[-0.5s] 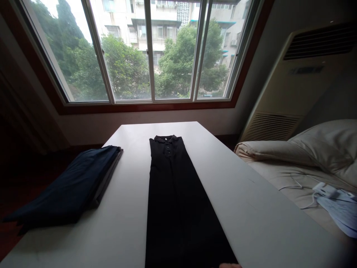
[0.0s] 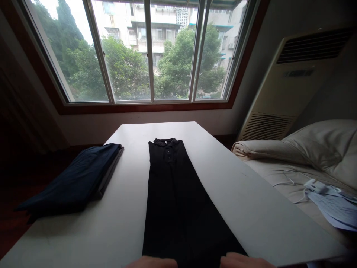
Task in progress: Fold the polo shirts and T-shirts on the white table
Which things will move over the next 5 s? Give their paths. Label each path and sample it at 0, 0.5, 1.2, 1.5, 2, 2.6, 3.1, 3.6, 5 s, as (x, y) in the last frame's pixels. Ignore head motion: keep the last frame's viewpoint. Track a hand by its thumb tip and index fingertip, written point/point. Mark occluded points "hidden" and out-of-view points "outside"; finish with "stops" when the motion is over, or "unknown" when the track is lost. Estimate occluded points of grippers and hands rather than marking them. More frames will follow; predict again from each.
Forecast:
black polo shirt: hidden (177, 210) (173, 179) (171, 170) (171, 172) (172, 171) (172, 171) (171, 172) (229, 159)

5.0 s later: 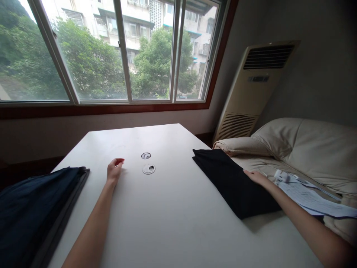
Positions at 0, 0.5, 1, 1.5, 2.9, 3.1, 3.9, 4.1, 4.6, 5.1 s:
black polo shirt: (237, 181) (229, 181) (221, 171) stops
navy short-sleeved button shirt: (32, 210) (32, 210) (32, 210) (32, 210) (32, 210) (32, 210) outside outside (42, 231) (99, 209)
left hand: (123, 163)/(124, 160) (122, 163)/(124, 161) (122, 163)/(125, 160) (123, 163)/(125, 161) (113, 163)/(112, 161) (86, 165)/(78, 166) unknown

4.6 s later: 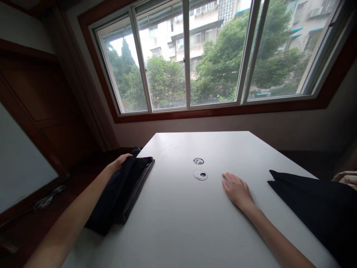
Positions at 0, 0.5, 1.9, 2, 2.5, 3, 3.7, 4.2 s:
navy short-sleeved button shirt: (131, 188) (159, 191) (201, 176) (202, 175) (205, 181) (205, 206) (202, 204) (205, 196)
right hand: (225, 181)/(223, 175) (225, 181)/(223, 176) (223, 176)/(225, 173) (224, 176)/(225, 173) (242, 172)/(242, 170) (235, 174)/(234, 173) (221, 171)/(216, 168) (210, 158)/(212, 159)

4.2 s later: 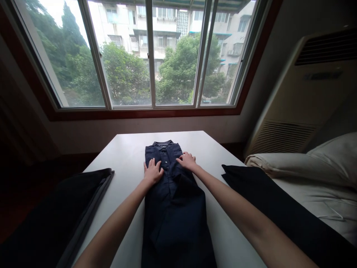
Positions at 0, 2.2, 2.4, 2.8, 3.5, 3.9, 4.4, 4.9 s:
navy short-sleeved button shirt: (175, 205) (171, 201) (171, 201) (170, 195) (170, 195) (169, 198) (173, 208) (182, 209)
left hand: (162, 168)/(161, 162) (116, 166)/(116, 158) (139, 162)/(137, 156) (147, 163)/(142, 158) (148, 160)/(144, 155) (156, 172)/(158, 170) (162, 236)/(174, 222) (163, 250)/(172, 255)
right hand: (176, 160)/(178, 161) (213, 160)/(214, 157) (197, 156)/(197, 151) (187, 157)/(189, 154) (183, 158)/(184, 155) (153, 204)/(155, 198) (186, 223)/(182, 225) (293, 262)/(275, 252)

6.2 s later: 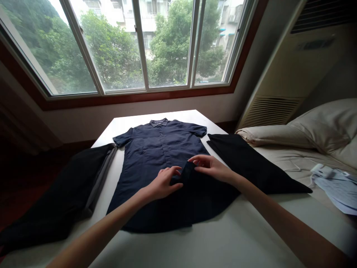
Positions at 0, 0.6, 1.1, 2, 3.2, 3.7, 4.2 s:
navy short-sleeved button shirt: (167, 167) (167, 166) (167, 166) (168, 162) hidden hidden (168, 160)
left hand: (181, 186)/(183, 171) (173, 204)/(180, 193) (132, 142)/(132, 143) (140, 133)/(137, 132) (140, 140)/(140, 139) stops

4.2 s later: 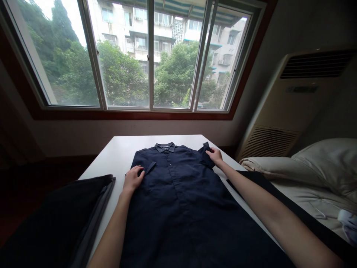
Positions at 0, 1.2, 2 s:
right hand: (205, 148)/(206, 149) (204, 156)/(203, 160) (197, 173)/(196, 166)

